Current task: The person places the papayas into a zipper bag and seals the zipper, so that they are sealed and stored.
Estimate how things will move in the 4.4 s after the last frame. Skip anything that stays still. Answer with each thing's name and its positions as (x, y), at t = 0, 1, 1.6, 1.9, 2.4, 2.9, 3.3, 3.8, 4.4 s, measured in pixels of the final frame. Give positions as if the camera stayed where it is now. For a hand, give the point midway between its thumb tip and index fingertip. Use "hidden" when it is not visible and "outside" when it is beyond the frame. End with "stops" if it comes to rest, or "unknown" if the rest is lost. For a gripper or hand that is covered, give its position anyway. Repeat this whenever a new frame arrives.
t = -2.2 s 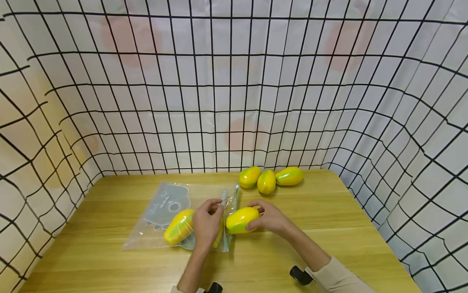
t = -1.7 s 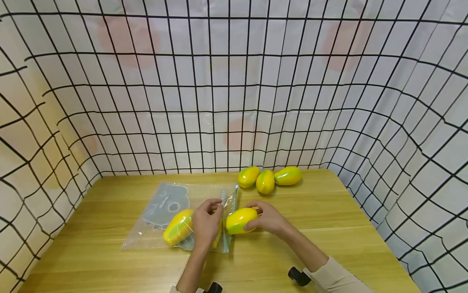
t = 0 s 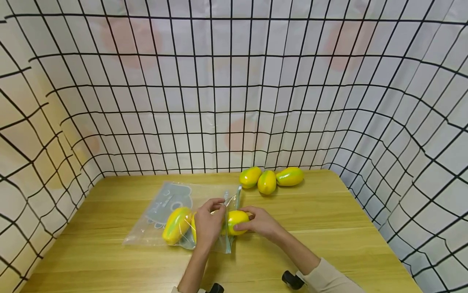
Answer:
yellow-green papaya: (233, 223) (225, 227) (216, 230) (213, 230) (207, 230) (204, 232) stops
yellow-green papaya: (177, 225) (170, 224) (168, 223) (167, 222) (163, 220) stops
yellow-green papaya: (201, 229) (191, 228) (187, 227) (186, 226) (183, 223) stops
right hand: (238, 218) (237, 217) (232, 218) (232, 220) (229, 221) (230, 221) (235, 215) (251, 203) (270, 191)

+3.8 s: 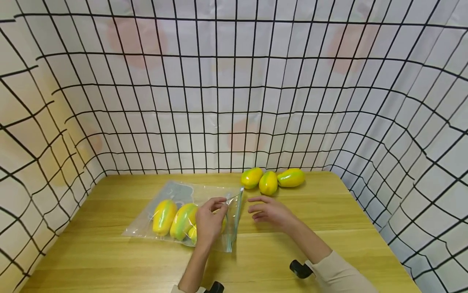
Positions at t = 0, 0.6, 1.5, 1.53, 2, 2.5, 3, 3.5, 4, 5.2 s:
right hand: (253, 204) (272, 191) (280, 185) (280, 185) (277, 184) (276, 182) (274, 180) (269, 179) (270, 179) (273, 183)

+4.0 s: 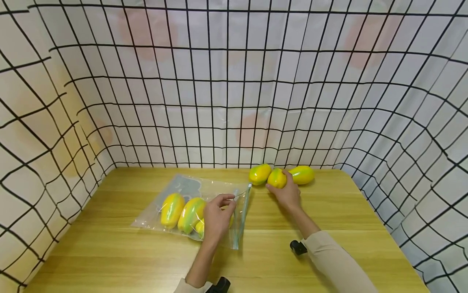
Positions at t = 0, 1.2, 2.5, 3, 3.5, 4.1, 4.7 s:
yellow-green papaya: (277, 180) (280, 181) (284, 180) (280, 180) (272, 190) (262, 207) (255, 214)
right hand: (279, 177) (281, 180) (286, 179) (283, 179) (275, 185) (266, 201) (259, 208)

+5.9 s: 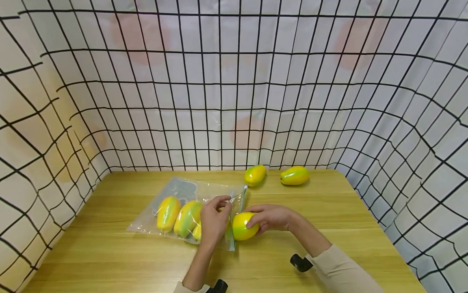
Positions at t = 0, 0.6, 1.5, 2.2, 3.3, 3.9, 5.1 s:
yellow-green papaya: (207, 228) (203, 225) (196, 221) (193, 218) (196, 212) stops
yellow-green papaya: (244, 226) (241, 229) (231, 227) (221, 230) (206, 232) stops
yellow-green papaya: (168, 214) (166, 212) (161, 209) stops
yellow-green papaya: (187, 219) (185, 217) (181, 212) (180, 209) (182, 203) stops
right hand: (246, 220) (243, 223) (239, 222) (235, 222) (232, 226) (239, 215) (257, 175)

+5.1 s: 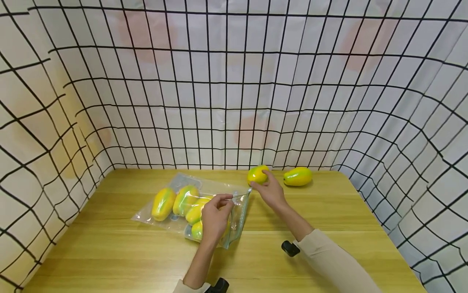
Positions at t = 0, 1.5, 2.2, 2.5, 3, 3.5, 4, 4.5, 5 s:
yellow-green papaya: (258, 176) (258, 175) (256, 174) (256, 174) (258, 174) (260, 175) (264, 176) (264, 182) (263, 190)

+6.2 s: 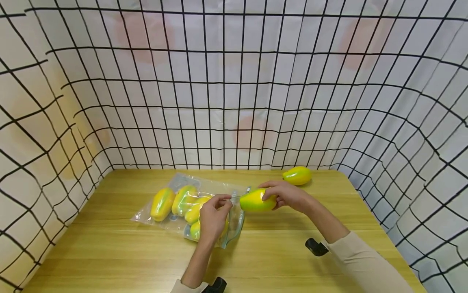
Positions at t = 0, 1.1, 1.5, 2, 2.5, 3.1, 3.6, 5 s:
yellow-green papaya: (258, 201) (246, 209) (242, 210) (239, 209) (235, 206) (230, 203) (228, 200) (226, 197)
right hand: (263, 192) (247, 204) (245, 209) (244, 209) (244, 209) (246, 204) (246, 204) (257, 196)

